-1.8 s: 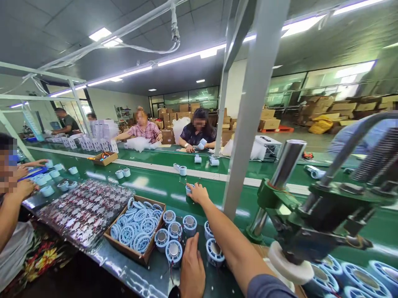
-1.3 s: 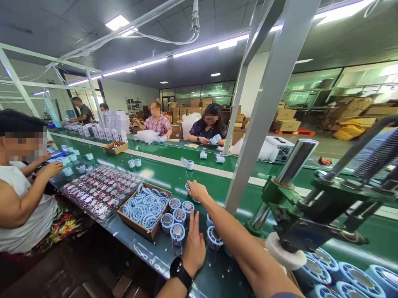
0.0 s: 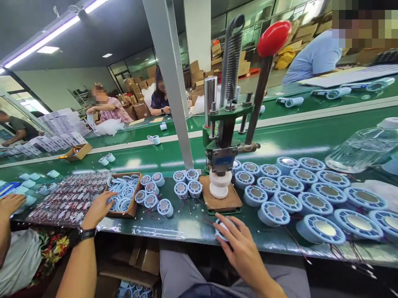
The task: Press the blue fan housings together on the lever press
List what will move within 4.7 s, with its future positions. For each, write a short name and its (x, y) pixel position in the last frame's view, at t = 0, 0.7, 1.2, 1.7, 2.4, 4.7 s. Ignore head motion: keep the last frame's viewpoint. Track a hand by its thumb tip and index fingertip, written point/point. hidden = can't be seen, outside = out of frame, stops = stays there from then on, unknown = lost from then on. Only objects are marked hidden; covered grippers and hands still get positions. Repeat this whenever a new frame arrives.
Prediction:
blue fan housing: (222, 230) (230, 224) (237, 230) (210, 225) (207, 226) (220, 185)
blue plastic ring cover: (112, 199) (201, 229) (200, 222) (209, 222) (207, 223) (220, 183)
left hand: (112, 200)/(116, 196) (191, 220)/(195, 215) (202, 232)/(198, 206) (207, 230)/(204, 205) (206, 233)/(203, 206) (232, 200)/(210, 173)
right hand: (218, 234)/(210, 225) (227, 230)/(224, 218) (237, 236)/(235, 219) (216, 236)/(212, 213) (213, 235)/(209, 210) (272, 39)/(251, 53)

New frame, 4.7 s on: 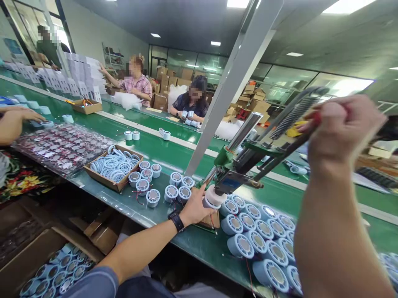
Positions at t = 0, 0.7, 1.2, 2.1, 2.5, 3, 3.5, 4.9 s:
blue fan housing: (211, 199) (176, 201) stops
blue fan housing: (153, 197) (153, 197) (151, 202) (208, 241) (195, 234) (193, 229) (192, 226) (211, 200)
blue plastic ring cover: (212, 198) (177, 200) stops
blue plastic ring cover: hidden hidden hidden (161, 214) (169, 211) (195, 226) (194, 225) hidden
press lever with red knob: (305, 137) (303, 134) (303, 134) (303, 134) (303, 134) (303, 134) (303, 134) (340, 174)
left hand: (217, 216)/(209, 186) (163, 209)/(170, 196) (114, 163)/(110, 163) (161, 216)/(161, 200) (170, 218)/(164, 192) (189, 233)/(201, 210) (192, 232)/(195, 214) (215, 212)/(211, 181)
right hand: (337, 113)/(314, 113) (302, 147)/(330, 128) (148, 213)/(145, 204) (205, 242)/(211, 234) (194, 240)/(202, 225) (188, 238)/(200, 217) (243, 217)/(248, 195) (363, 158)/(353, 150)

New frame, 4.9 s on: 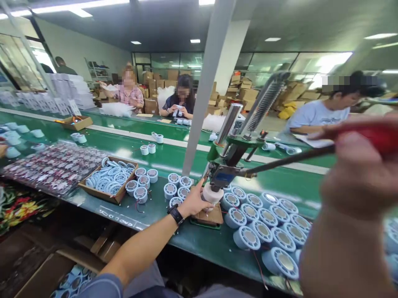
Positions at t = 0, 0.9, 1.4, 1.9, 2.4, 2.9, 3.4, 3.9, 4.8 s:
blue fan housing: (211, 197) (170, 222) (165, 195) (164, 191) stops
blue fan housing: (152, 148) (152, 148) (152, 148) (152, 148) (158, 147) hidden hidden hidden (191, 232)
blue fan housing: (144, 150) (144, 150) (144, 150) (144, 150) (154, 151) (155, 154) (157, 162) (153, 164) (147, 165)
blue plastic ring cover: hidden (171, 220) (166, 194) (164, 189) stops
press lever with red knob: (323, 151) (296, 127) (284, 116) stops
left hand: (216, 208)/(208, 178) (170, 230)/(170, 208) (163, 203)/(162, 186) (115, 186)/(117, 178) (108, 181)/(113, 178) (111, 181)/(115, 182) (113, 181)/(115, 183) (111, 181)/(114, 181) (104, 170)/(104, 166)

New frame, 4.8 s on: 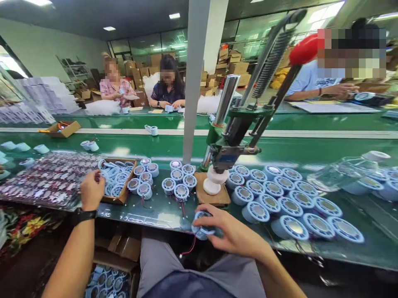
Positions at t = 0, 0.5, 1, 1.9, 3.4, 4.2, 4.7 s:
blue fan housing: (202, 225) (237, 225) (222, 217) (212, 214) (220, 185) (180, 203) (187, 198)
blue plastic ring cover: (99, 175) (203, 214) (216, 209) (213, 212) (220, 184) (180, 201) (187, 196)
press lever with red knob: (289, 80) (289, 80) (289, 80) (289, 80) (282, 88) (290, 79) (290, 79)
left hand: (100, 176)/(100, 172) (194, 211)/(197, 208) (201, 221)/(199, 199) (207, 223)/(203, 206) (221, 197)/(211, 172) (159, 200)/(160, 185) (112, 186)/(113, 182)
right hand: (212, 236)/(193, 228) (226, 229)/(220, 227) (211, 228)/(211, 209) (228, 220)/(221, 188) (318, 11)/(284, 54) (210, 196)/(200, 188) (191, 205)/(182, 199)

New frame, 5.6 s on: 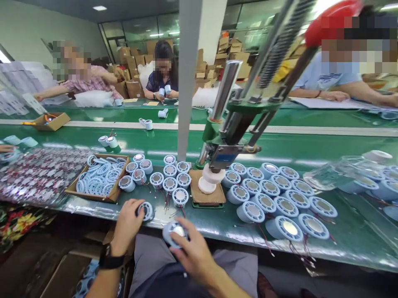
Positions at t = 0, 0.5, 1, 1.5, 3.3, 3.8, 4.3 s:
blue fan housing: (175, 234) (204, 221) (200, 218) (197, 217) (210, 180) (148, 208) (157, 197)
blue plastic ring cover: (146, 211) (166, 218) (200, 216) (198, 215) hidden (148, 205) (156, 193)
press lever with red knob: (302, 65) (302, 65) (302, 65) (302, 65) (315, 81) (303, 82) (288, 82)
left hand: (141, 207)/(144, 203) (169, 224)/(165, 204) (198, 224)/(197, 197) (199, 223)/(196, 200) (217, 188)/(206, 158) (151, 216)/(148, 199) (104, 190)/(104, 186)
right hand: (174, 244)/(170, 235) (202, 224)/(205, 211) (200, 222)/(204, 206) (197, 220)/(202, 204) (370, 21)/(346, 27) unknown

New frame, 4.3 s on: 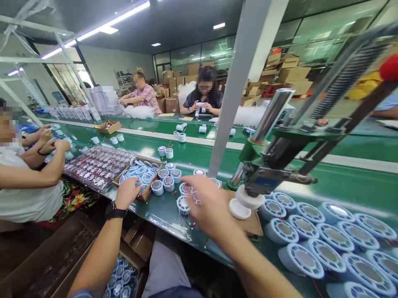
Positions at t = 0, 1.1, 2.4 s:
blue fan housing: (168, 183) (183, 192) (225, 243)
blue plastic ring cover: hidden (166, 215) (228, 240)
left hand: (141, 185)/(141, 182) (166, 221)/(168, 207) (225, 248)/(225, 224)
right hand: (177, 188)/(178, 179) (181, 197)/(181, 186) (226, 242)/(245, 230)

